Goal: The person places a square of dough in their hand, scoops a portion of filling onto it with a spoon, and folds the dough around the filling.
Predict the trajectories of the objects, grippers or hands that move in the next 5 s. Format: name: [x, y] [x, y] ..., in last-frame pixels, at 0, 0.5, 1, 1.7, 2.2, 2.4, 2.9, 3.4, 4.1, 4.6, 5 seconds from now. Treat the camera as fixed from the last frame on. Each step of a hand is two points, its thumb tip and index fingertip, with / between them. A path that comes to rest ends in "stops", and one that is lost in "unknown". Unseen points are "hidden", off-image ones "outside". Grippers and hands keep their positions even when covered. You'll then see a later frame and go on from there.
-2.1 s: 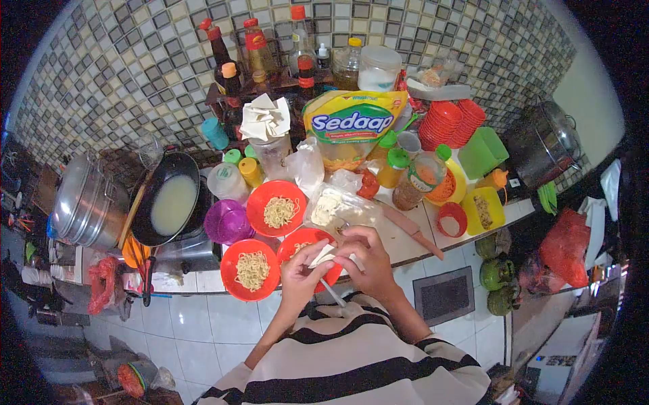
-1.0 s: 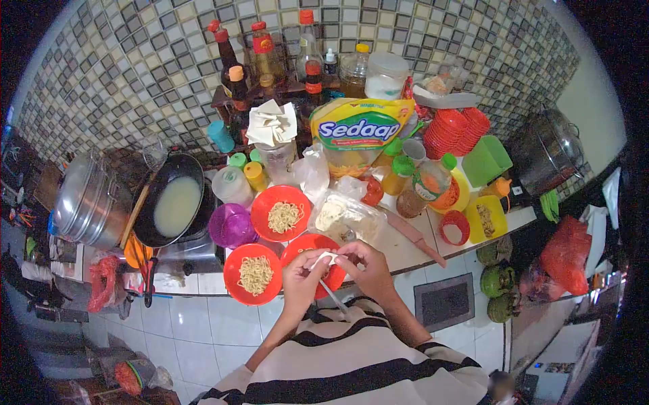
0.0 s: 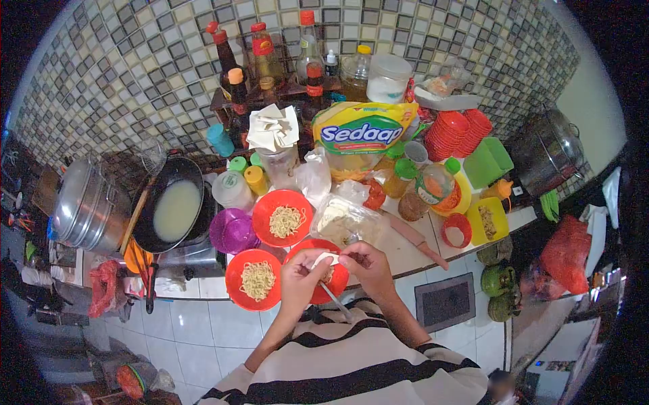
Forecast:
folded white dough dumpling: [326, 260] [267, 123] hidden hidden hidden hidden hidden hidden hidden hidden hidden
pink kitchen knife: [415, 239] [415, 239] [415, 239] [415, 239] [415, 239] [415, 239] [419, 234] [416, 235] [431, 252] [423, 265] [422, 265]
metal spoon: [353, 240] [363, 248] [369, 255] stops
left hand: [329, 261]/[327, 255] [268, 130]/[266, 129] [278, 125]/[271, 118] [355, 279]/[348, 290] [393, 296]/[397, 303] [418, 302]/[419, 304] [427, 251]/[429, 256] [426, 255]/[426, 253] [404, 274]/[397, 259] [413, 285]/[413, 265] [410, 280]/[412, 263]
right hand: [341, 260]/[342, 256] [369, 255]/[370, 242] [391, 258]/[392, 248] [429, 271]/[435, 262] [432, 265]/[433, 259] [437, 258]/[438, 254] [437, 260]/[438, 252] [440, 258]/[444, 248] [445, 288]/[449, 287] [444, 291]/[449, 285] [445, 291]/[450, 292]

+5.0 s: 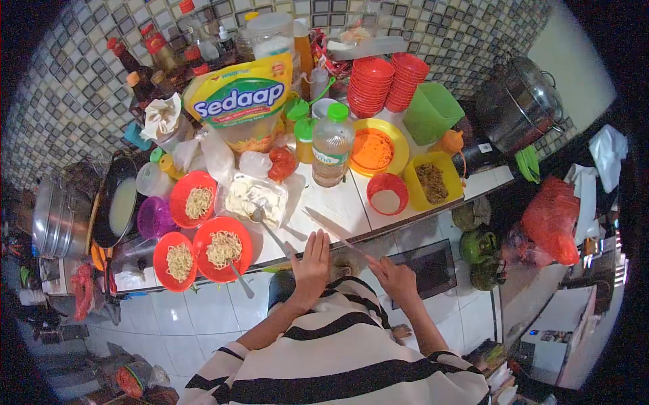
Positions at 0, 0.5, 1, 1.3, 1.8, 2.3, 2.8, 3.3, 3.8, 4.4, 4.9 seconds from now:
white square dough wrapper: hidden hidden hidden hidden [332, 264] [286, 280] [220, 273] [185, 263] [175, 253] [176, 240] [176, 234]
pink kitchen knife: [345, 238] [342, 236] [347, 241] [347, 241] [341, 218] [331, 203] [329, 210] stops
metal spoon: [273, 233] [273, 233] [273, 233] [273, 233] [273, 233] [273, 233] [273, 215] [275, 212] [272, 209] [267, 199] [206, 235]
left hand: [327, 255]/[325, 236] [321, 256]/[325, 234] [320, 255]/[324, 237] [318, 254]/[320, 238] [317, 264]/[323, 257] [287, 284]/[281, 272] [220, 275]/[220, 263] [184, 263]/[186, 254] [170, 256]/[177, 245] [169, 248]/[176, 234] [170, 247]/[175, 228]
right hand: [372, 268]/[384, 269] [368, 268]/[369, 254] [379, 274]/[379, 258] [379, 273]/[375, 258] [365, 251]/[375, 253] [354, 227]/[361, 214] [275, 224]/[276, 219] [274, 211]/[277, 209] [287, 206]/[287, 208] [283, 205]/[282, 205] [212, 238]/[217, 233]

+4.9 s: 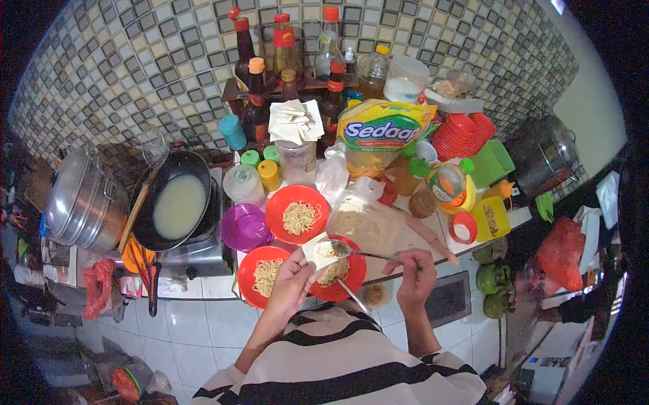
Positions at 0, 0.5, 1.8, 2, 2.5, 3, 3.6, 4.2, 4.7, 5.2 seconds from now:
white square dough wrapper: [320, 251] [306, 261] [290, 263] [287, 262] [289, 265] [291, 271] [306, 263] [305, 270] [300, 277] [290, 280]
metal spoon: [367, 254] [335, 282] [385, 231] [376, 236] [366, 236] [365, 230] [355, 267] [305, 323] [377, 247] [360, 270]
left hand: [314, 265]/[317, 244] [300, 276]/[306, 254] [284, 279]/[290, 259] [282, 278]/[288, 259] [284, 281]/[289, 263] [285, 285]/[291, 267] [298, 279]/[305, 260] [300, 287]/[306, 268] [285, 276]/[300, 263] [264, 268]/[291, 256]
right hand: [412, 256]/[406, 252] [366, 304]/[364, 304] [413, 241]/[407, 239] [404, 243]/[398, 240] [400, 232]/[393, 234] [398, 219]/[392, 222] [416, 243]/[402, 247] [383, 323]/[378, 301] [416, 248]/[407, 245] [379, 270]/[391, 259]

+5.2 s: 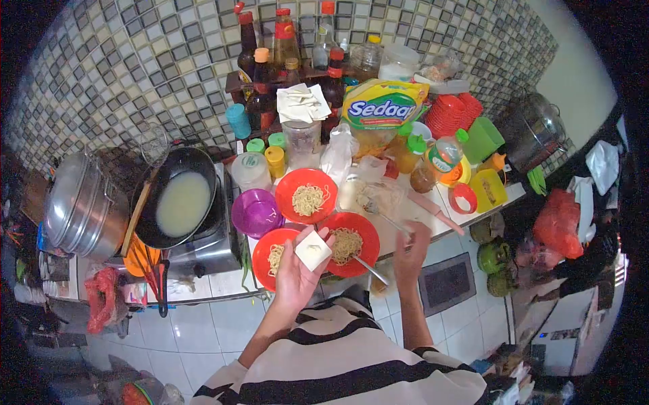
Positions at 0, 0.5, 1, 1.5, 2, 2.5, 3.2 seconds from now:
white square dough wrapper: [313, 250] [316, 252] [313, 247] [312, 247] [312, 254] [311, 215] [295, 94]
left hand: [287, 240]/[312, 227] [287, 247]/[313, 228] [322, 254]/[317, 233] [316, 247]/[317, 234] [318, 252]/[319, 239] [273, 241]/[294, 227] [252, 249]/[277, 238]
right hand: [396, 235]/[406, 223] [332, 271]/[330, 263] [331, 257]/[338, 250] [331, 253]/[337, 246] [327, 250]/[330, 245] [324, 206]/[326, 202] [299, 92]/[301, 89]

